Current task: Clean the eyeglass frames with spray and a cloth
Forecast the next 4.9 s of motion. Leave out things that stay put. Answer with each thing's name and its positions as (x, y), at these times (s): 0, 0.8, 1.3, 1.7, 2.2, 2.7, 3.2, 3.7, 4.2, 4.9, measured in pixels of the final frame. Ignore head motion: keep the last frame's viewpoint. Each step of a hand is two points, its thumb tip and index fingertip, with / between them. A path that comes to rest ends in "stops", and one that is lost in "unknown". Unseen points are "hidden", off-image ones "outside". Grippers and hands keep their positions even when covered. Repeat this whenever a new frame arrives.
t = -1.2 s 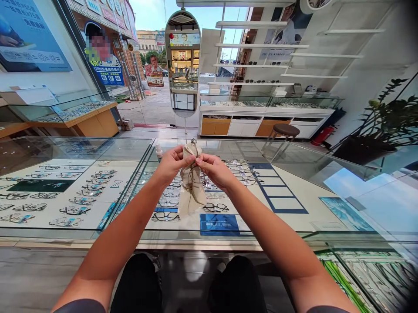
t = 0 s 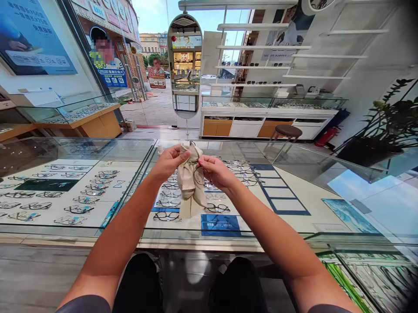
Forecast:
beige cleaning cloth: (190, 179) (175, 178) (168, 190) (175, 196) stops
thin-rimmed eyeglasses: (195, 160) (203, 151) (204, 150) (204, 149) (203, 149) (203, 152) (208, 163) (207, 161) (217, 93) (208, 90)
left hand: (193, 153)/(192, 153) (163, 134)/(157, 151) (190, 166)/(171, 174) (191, 156)/(183, 170) (192, 160)/(188, 155) (191, 156)/(191, 147) (201, 165)/(199, 146) (201, 164)/(195, 147) (202, 113)/(179, 87) (197, 104)/(174, 79)
right hand: (197, 160)/(198, 166) (207, 152)/(204, 156) (209, 150)/(205, 153) (210, 148)/(206, 152) (209, 150)/(206, 154) (209, 151)/(207, 157) (210, 162)/(211, 167) (212, 155)/(211, 160) (236, 106)/(243, 70) (233, 106)/(242, 76)

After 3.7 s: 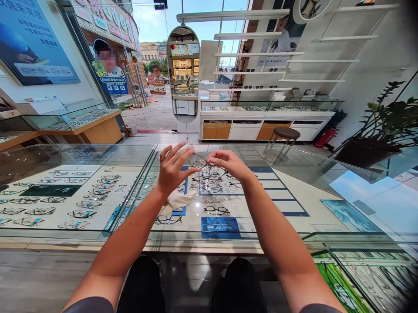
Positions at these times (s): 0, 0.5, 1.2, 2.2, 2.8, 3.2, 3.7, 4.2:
thin-rimmed eyeglasses: (205, 164) (211, 104) (203, 102) (204, 102) (209, 103) (210, 105) (207, 103) (205, 100)
left hand: (199, 167)/(193, 151) (198, 121)/(177, 99) (193, 114)/(173, 93) (197, 117)/(171, 88) (203, 117)/(179, 93) (205, 121)/(181, 95) (199, 117)/(179, 93) (192, 115)/(177, 97)
right hand: (209, 159)/(209, 163) (228, 115)/(233, 84) (225, 115)/(233, 89) (228, 114)/(235, 92) (227, 117)/(232, 95) (228, 117)/(233, 95) (229, 116)/(234, 94) (228, 111)/(233, 83)

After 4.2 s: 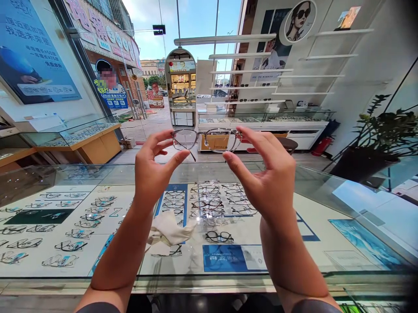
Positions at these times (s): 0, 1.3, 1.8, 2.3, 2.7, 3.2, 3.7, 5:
left hand: (190, 152)/(174, 132) (193, 152)/(171, 131) (194, 153)/(172, 132) (193, 152)/(173, 132) (192, 152)/(174, 132) (192, 151)/(171, 132) (191, 152)/(169, 129) (192, 152)/(163, 128)
right hand: (228, 154)/(232, 126) (228, 154)/(231, 127) (229, 153)/(233, 126) (230, 153)/(234, 125) (230, 153)/(234, 125) (227, 152)/(229, 128) (226, 152)/(228, 126) (244, 137)/(234, 129)

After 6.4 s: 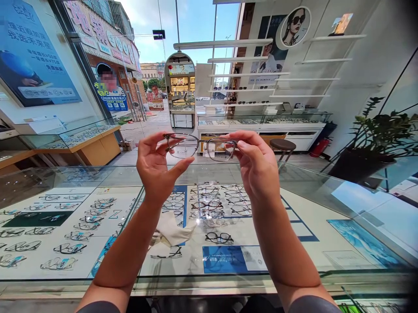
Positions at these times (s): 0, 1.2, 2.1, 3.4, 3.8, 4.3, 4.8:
thin-rimmed eyeglasses: (202, 147) (214, 202) (252, 221) (251, 214) stops
left hand: (196, 163)/(167, 135) (212, 180)/(223, 181) (186, 183)/(183, 193) (189, 186)/(180, 197) stops
right hand: (236, 143)/(229, 138) (222, 205)/(211, 199) (254, 218)/(251, 216) (250, 208)/(255, 212) (254, 213)/(251, 213) (261, 213)/(258, 213) (259, 214)/(255, 214)

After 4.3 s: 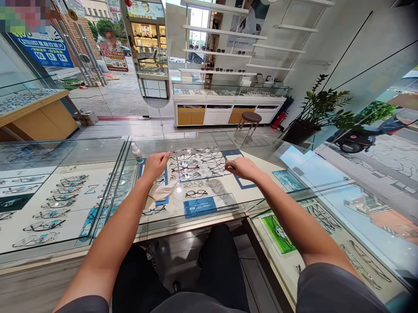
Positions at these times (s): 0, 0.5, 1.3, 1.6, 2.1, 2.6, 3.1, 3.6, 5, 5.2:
dark-rimmed eyeglasses with tag: hidden hidden (211, 155) (181, 151) (172, 150) (171, 151) (174, 151) (176, 152) (182, 145) (180, 146)
left hand: (170, 153)/(161, 163) (170, 153)/(161, 164) (173, 153)/(161, 162) (169, 149)/(168, 159) (169, 152)/(171, 154) (169, 152)/(167, 153) (172, 154)/(171, 154) (167, 152)/(165, 152) (163, 147)/(161, 151) (165, 148)/(164, 154)
right hand: (229, 169)/(227, 170) (227, 170)/(225, 171) (222, 154)/(220, 155) (187, 150)/(183, 150) (177, 155)/(170, 152) (180, 150)/(183, 158) (175, 152)/(177, 156) (179, 150)/(180, 154) (185, 142)/(187, 148) (182, 144)/(185, 150)

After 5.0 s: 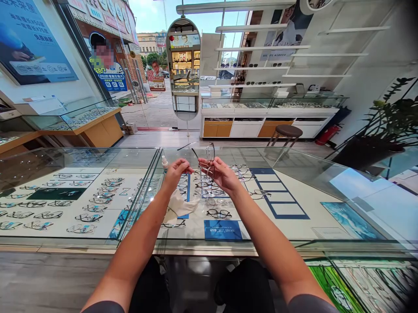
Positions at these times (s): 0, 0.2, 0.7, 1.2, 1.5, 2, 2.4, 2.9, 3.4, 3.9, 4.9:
dark-rimmed eyeglasses with tag: (209, 163) (207, 163) (203, 166) (210, 161) (219, 156) (227, 153) (231, 151) (230, 150) (227, 152) (205, 167) (198, 172)
small spray bottle: (165, 163) (165, 163) (165, 163) (165, 163) (165, 163) (165, 163) (165, 163) (165, 163) (164, 164) (179, 167) (185, 170)
left hand: (190, 162)/(187, 166) (192, 164)/(190, 169) (195, 165)/(192, 167) (190, 160)/(189, 165) (188, 159)/(186, 164) (189, 161)/(187, 164) (152, 149)/(154, 154) (156, 154)/(157, 159) (173, 164)/(168, 163) (168, 152)/(180, 168) (191, 164)/(187, 175)
right hand: (212, 161)/(214, 166) (210, 163)/(211, 168) (208, 166)/(208, 171) (211, 164)/(212, 168) (220, 159)/(219, 161) (230, 154)/(229, 156) (233, 152)/(232, 154) (231, 153)/(231, 155) (225, 156)/(226, 156) (204, 167)/(205, 169) (196, 175)/(198, 176)

